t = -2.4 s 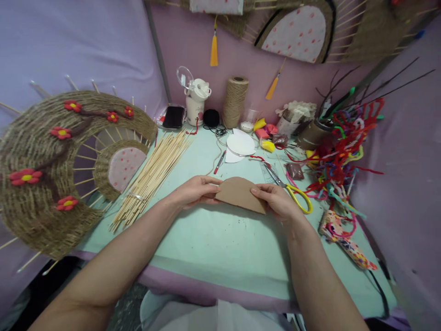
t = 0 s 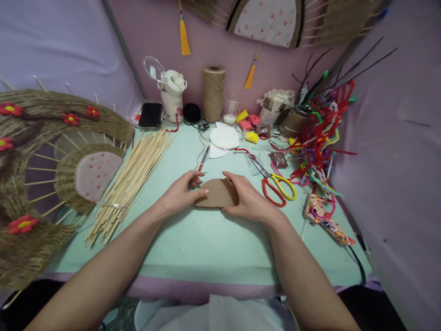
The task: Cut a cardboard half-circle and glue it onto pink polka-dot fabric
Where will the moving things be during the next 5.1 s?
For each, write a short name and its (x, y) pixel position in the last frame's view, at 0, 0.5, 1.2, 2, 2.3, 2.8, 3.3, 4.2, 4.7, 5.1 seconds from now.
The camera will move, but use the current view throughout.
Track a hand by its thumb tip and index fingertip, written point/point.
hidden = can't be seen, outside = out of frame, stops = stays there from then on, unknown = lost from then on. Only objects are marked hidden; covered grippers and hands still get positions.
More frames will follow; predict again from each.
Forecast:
brown cardboard half-circle: (216, 193) (217, 186) (223, 181) (193, 156) (194, 161) (186, 164) stops
brown cardboard half-circle: hidden hidden (218, 208) (218, 208) (218, 208) (218, 208) (218, 208) (218, 208) (207, 237) (216, 226)
clear plastic protractor: (254, 165) (254, 165) (256, 166) (259, 167) (258, 173) (223, 191) (212, 204) (213, 208) (214, 207) (220, 202)
left hand: (208, 191)/(204, 176) (217, 203)/(210, 171) (216, 195)/(213, 168) (193, 169)/(177, 149) (202, 174)/(192, 154) (217, 209)/(214, 169) (209, 217)/(212, 178) (210, 216)/(211, 181) (212, 214)/(212, 177) (211, 209)/(212, 178)
right hand: (227, 208)/(221, 173) (223, 202)/(224, 169) (245, 165)/(259, 155) (259, 164)/(259, 163) (251, 168)/(249, 165) (228, 181)/(228, 178) (223, 206)/(211, 197) (223, 213)/(213, 205) (223, 214)/(214, 207) (229, 205)/(230, 185)

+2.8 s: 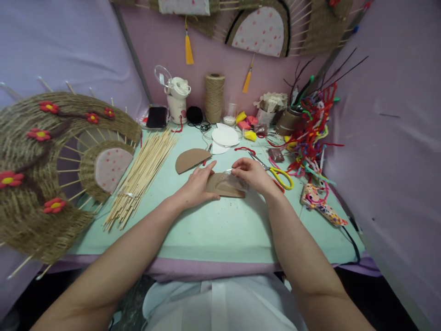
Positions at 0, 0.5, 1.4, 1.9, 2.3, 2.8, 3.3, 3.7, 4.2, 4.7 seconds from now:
brown cardboard half-circle: (226, 187) (226, 187) (226, 187) (218, 193) (225, 188) (225, 185) (225, 183) (222, 183) (221, 183) (220, 197)
clear plastic protractor: (227, 180) (218, 191) (218, 195) (219, 194) (225, 188) (225, 187) (225, 186) (231, 171) (237, 167) (237, 167)
left hand: (222, 197)/(218, 162) (215, 204)/(217, 169) (216, 203)/(215, 172) (217, 202)/(216, 169) (217, 196)/(217, 169) (216, 193)/(217, 182) (218, 192)/(216, 178) (216, 186)/(211, 172) (213, 186)/(210, 172) (209, 200)/(206, 183)
right hand: (231, 171)/(231, 169) (227, 193)/(216, 186) (228, 200)/(218, 193) (228, 201)/(219, 195) (233, 192)/(233, 175) (233, 192)/(233, 183) (235, 188)/(236, 177) (244, 172)/(239, 170) (253, 142)/(256, 137) (242, 153)/(233, 148)

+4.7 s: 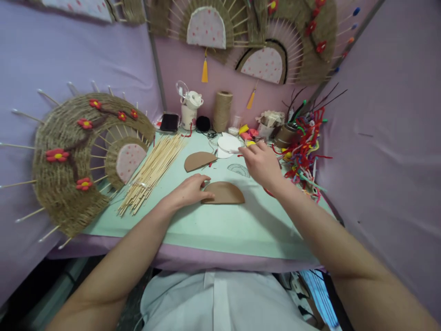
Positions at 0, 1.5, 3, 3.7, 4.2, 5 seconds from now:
clear plastic ruler: (238, 151) (216, 168) (226, 187) (224, 187) (224, 191) (225, 193)
left hand: (214, 194)/(212, 181) (216, 177)/(211, 163) (212, 186)/(217, 170) (213, 188)/(218, 167) (208, 193)/(213, 173) (211, 191)/(211, 183)
right hand: (246, 156)/(238, 152) (232, 188)/(231, 191) (248, 186)/(244, 182) (243, 193)/(242, 184) (243, 197)/(240, 190) (249, 188)/(246, 196)

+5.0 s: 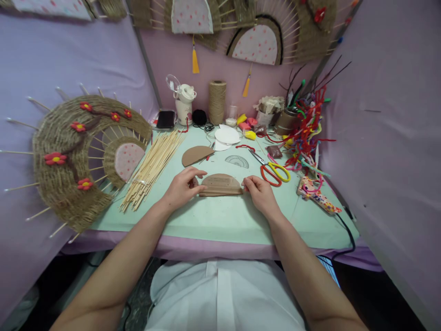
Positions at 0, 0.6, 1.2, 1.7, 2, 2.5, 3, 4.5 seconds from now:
clear plastic ruler: (221, 185) (222, 184) (224, 172) (225, 188) (221, 190) (217, 192) (218, 193) (213, 196)
left hand: (206, 184)/(207, 176) (205, 185)/(206, 178) (228, 181)/(230, 181) (219, 192)/(220, 181) (205, 197)/(203, 179) (207, 200)/(207, 181) (207, 200)/(209, 184) (242, 217)/(228, 194)
right hand: (245, 178)/(243, 186) (243, 181)/(241, 177) (226, 199)/(231, 203) (237, 192)/(235, 184) (239, 191)/(236, 186) (231, 194)/(229, 188) (232, 195)/(229, 188) (232, 198)/(227, 192)

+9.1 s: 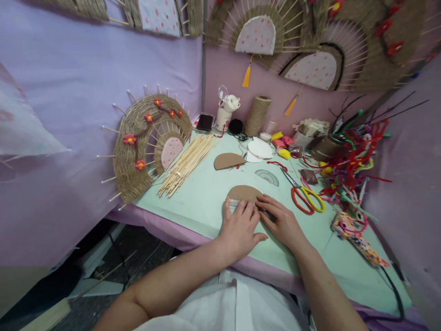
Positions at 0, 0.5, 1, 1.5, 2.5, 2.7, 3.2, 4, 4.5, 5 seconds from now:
right hand: (260, 212)/(254, 204) (259, 212)/(254, 205) (259, 212)/(253, 204) (268, 212)/(265, 200) (272, 210)/(266, 207) (272, 211)/(266, 207) (282, 212)/(277, 208) (277, 210)/(268, 207) stops

